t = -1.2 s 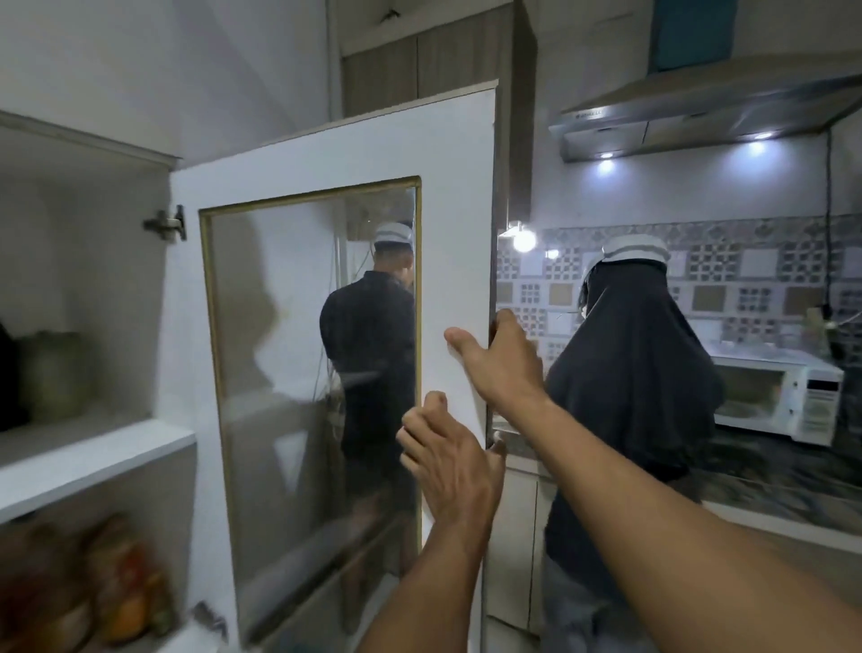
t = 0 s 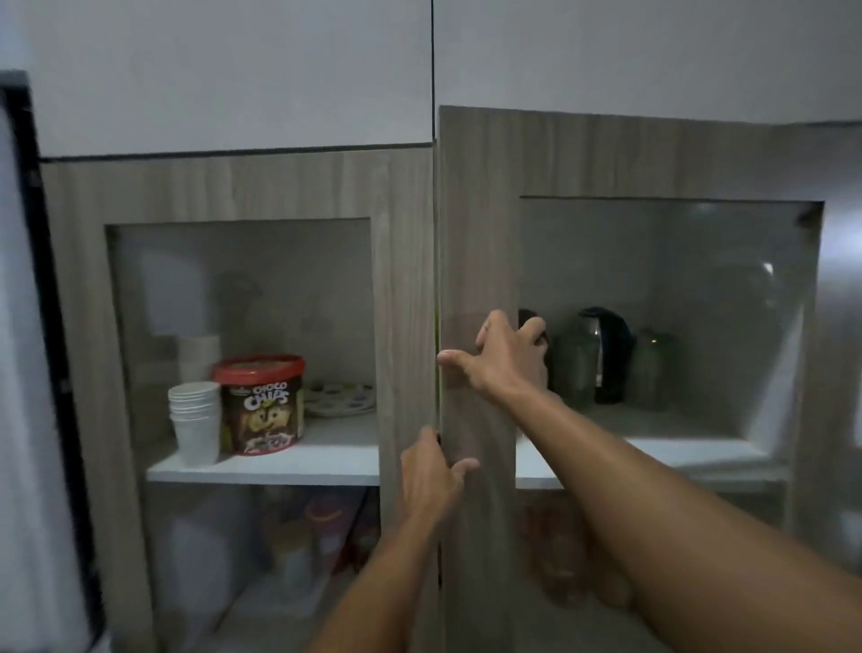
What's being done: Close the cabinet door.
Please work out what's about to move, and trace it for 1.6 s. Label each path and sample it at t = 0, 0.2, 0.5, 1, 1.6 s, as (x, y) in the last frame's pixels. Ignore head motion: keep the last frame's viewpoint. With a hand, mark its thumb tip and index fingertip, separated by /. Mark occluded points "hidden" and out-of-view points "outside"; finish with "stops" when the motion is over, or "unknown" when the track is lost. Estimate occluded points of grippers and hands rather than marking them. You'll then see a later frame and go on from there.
wood-framed glass cabinet door: (653, 438) (634, 422) (629, 409) stops
left hand: (476, 456)/(444, 442) (468, 429)/(424, 408) (466, 397)/(415, 379) (465, 388)/(420, 361) (451, 401)/(418, 360)
right hand: (443, 351)/(483, 342) (454, 346)/(476, 337) stops

